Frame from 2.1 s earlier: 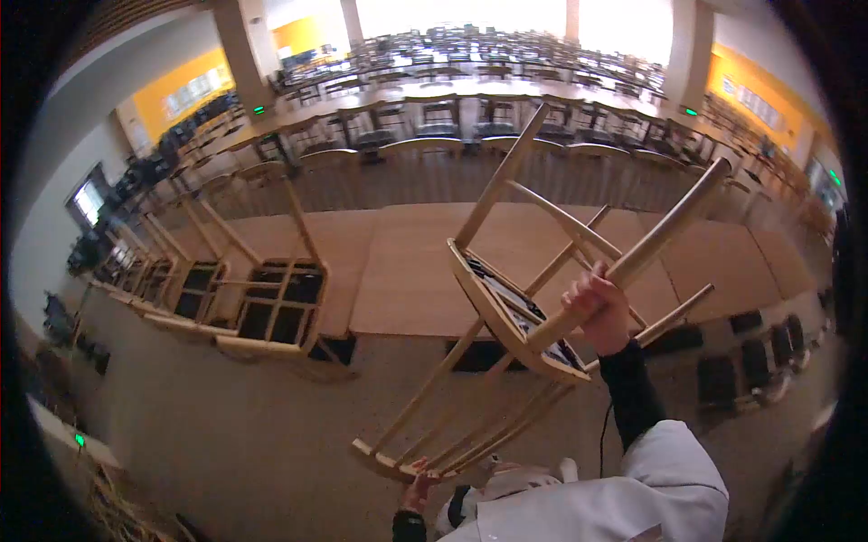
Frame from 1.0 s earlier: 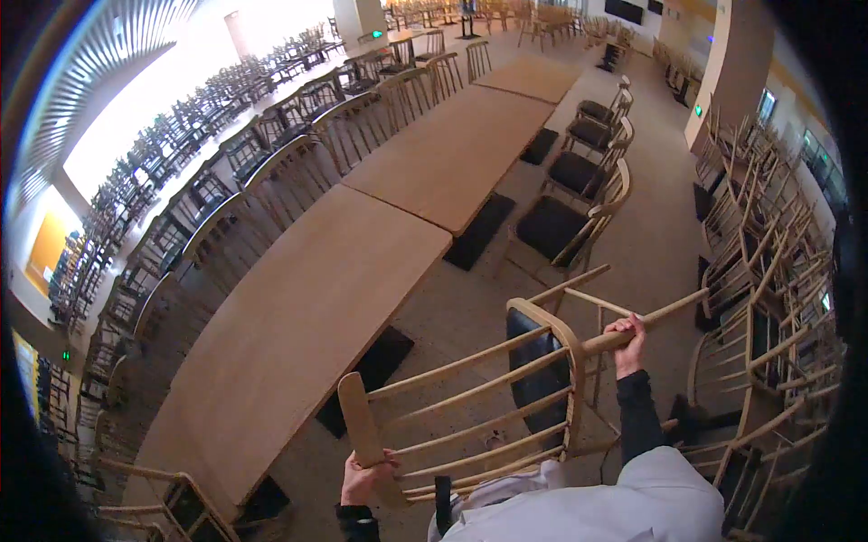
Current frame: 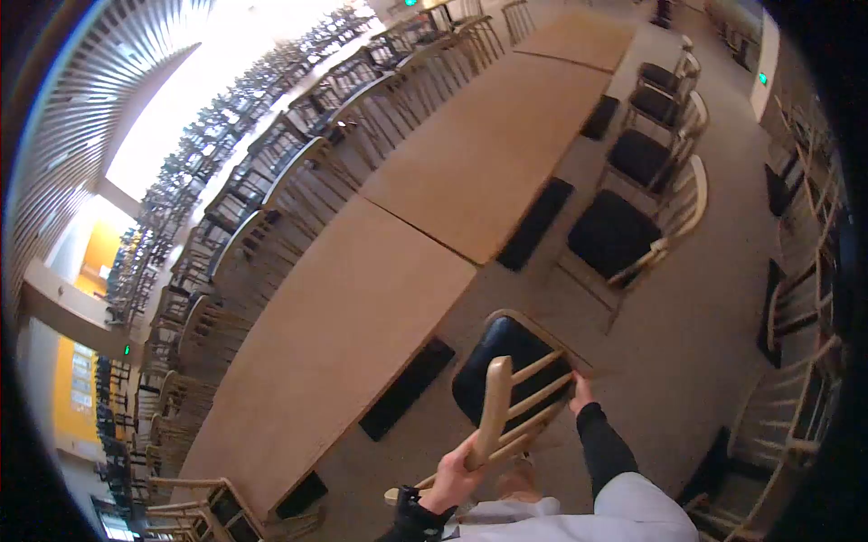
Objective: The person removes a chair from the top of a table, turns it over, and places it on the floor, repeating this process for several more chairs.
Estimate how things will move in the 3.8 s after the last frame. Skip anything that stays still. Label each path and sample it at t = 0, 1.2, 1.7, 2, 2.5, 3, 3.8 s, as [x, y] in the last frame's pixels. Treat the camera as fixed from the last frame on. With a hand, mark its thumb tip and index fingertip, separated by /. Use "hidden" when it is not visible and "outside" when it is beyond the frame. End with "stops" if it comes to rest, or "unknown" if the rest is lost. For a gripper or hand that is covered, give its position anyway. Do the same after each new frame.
wooden chair with black seat: [510, 382] [521, 378] [525, 367] [528, 364] [536, 359] [537, 354] [499, 389]
left hand: [489, 464]/[483, 431] [435, 476]/[446, 467] [471, 447]/[478, 439] [495, 447]/[502, 443] [462, 449]/[470, 440] [438, 530]/[438, 528] outside
right hand: [574, 371]/[567, 367] [560, 369]/[555, 372] [596, 347]/[592, 348] [617, 336]/[605, 342] [615, 344]/[616, 343] [622, 339]/[625, 338] [459, 417]/[456, 409]

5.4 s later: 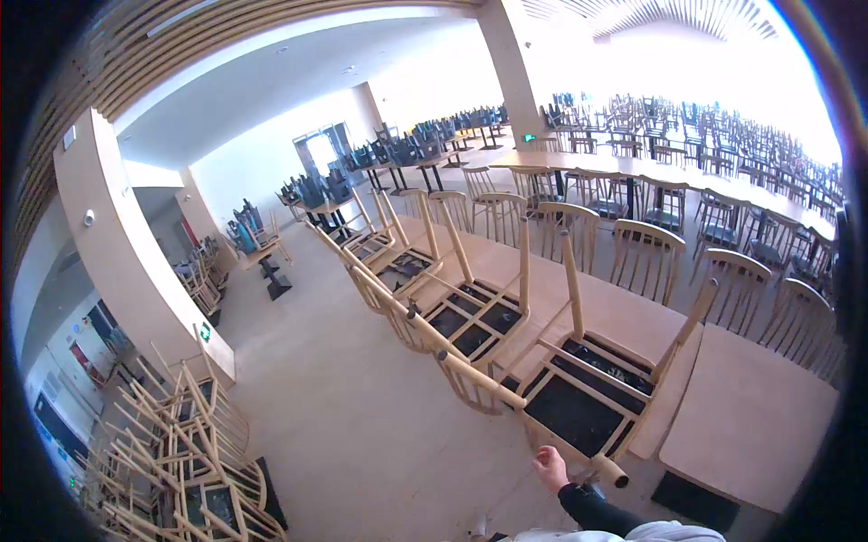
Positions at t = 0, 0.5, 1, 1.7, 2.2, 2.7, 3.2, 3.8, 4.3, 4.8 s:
wooden chair with black seat: [586, 400] [573, 394] [556, 386] [581, 409] [586, 430] [577, 529] outside outside outside outside

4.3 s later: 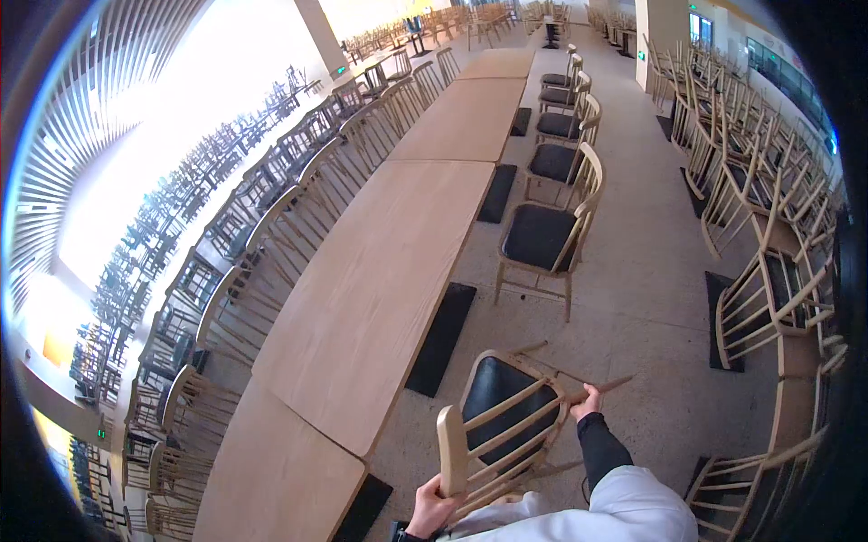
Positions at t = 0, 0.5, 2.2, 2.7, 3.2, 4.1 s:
wooden chair with black seat: [510, 413] [503, 415] hidden hidden hidden [513, 394]
left hand: [467, 494]/[460, 482] [475, 470]/[468, 458] unknown
right hand: [585, 385]/[580, 385] [504, 421]/[510, 399] unknown

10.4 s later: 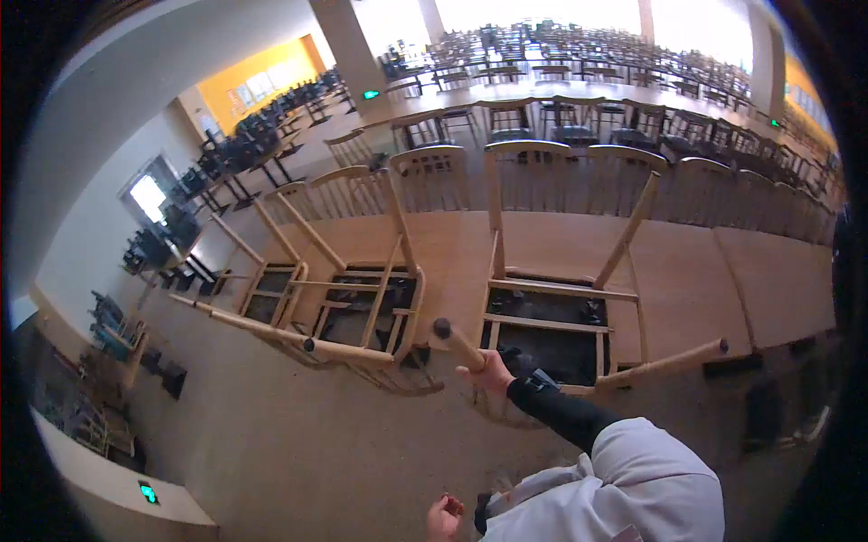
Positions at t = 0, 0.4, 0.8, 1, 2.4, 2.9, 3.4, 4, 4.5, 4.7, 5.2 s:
wooden chair with black seat: [545, 336] [552, 321] [615, 362] [659, 397] [710, 461] [725, 444] [755, 434] [735, 428] [720, 418] [710, 421] [706, 435]
left hand: [450, 501]/[450, 502] [439, 461]/[452, 465] [465, 457]/[477, 456] [481, 459]/[490, 459] [687, 436]/[694, 420] [716, 452]/[730, 428] [745, 445]/[752, 424] [693, 444]/[687, 439] [686, 451]/[679, 444] [687, 457]/[680, 445] [702, 482]/[694, 474]
right hand: [460, 370]/[467, 365] [531, 339]/[535, 338] [676, 395]/[678, 398] [721, 442]/[720, 446] [706, 497]/[710, 496] [728, 473]/[726, 474] [754, 440]/[757, 441] [766, 404]/[782, 392] [773, 405]/[783, 391] [768, 431]/[776, 419] [761, 462]/[767, 455]

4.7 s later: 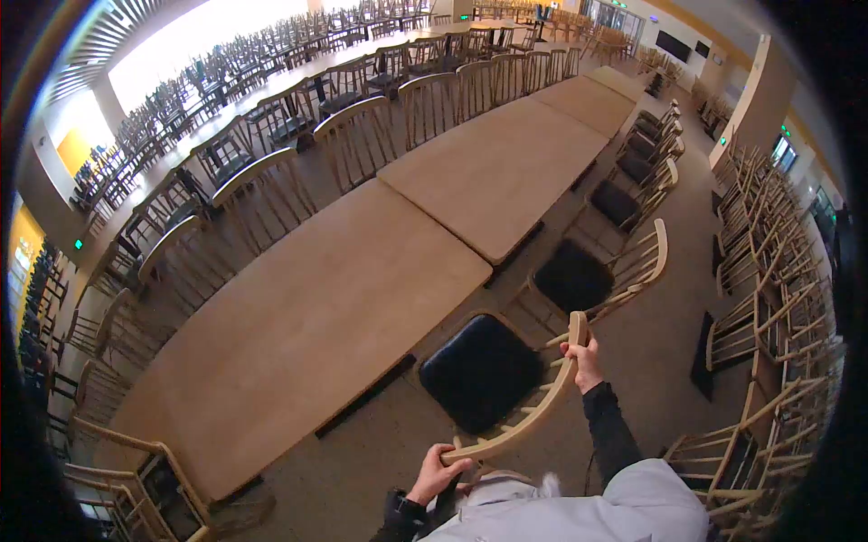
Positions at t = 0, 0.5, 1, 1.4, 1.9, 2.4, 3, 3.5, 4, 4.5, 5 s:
wooden chair with black seat: [168, 499] [168, 499] [168, 499] [168, 499] [168, 499] [168, 499] [176, 502] [176, 504] [151, 503] [184, 489] [233, 528]
left hand: [468, 461]/[454, 449] [524, 452]/[510, 444] [522, 450]/[506, 438] [432, 507]/[428, 502] outside outside outside outside outside outside outside
right hand: [572, 351]/[576, 326] [603, 355]/[605, 339] [604, 349]/[605, 336] [588, 329]/[596, 313] [335, 486]/[324, 473] outside outside outside unknown

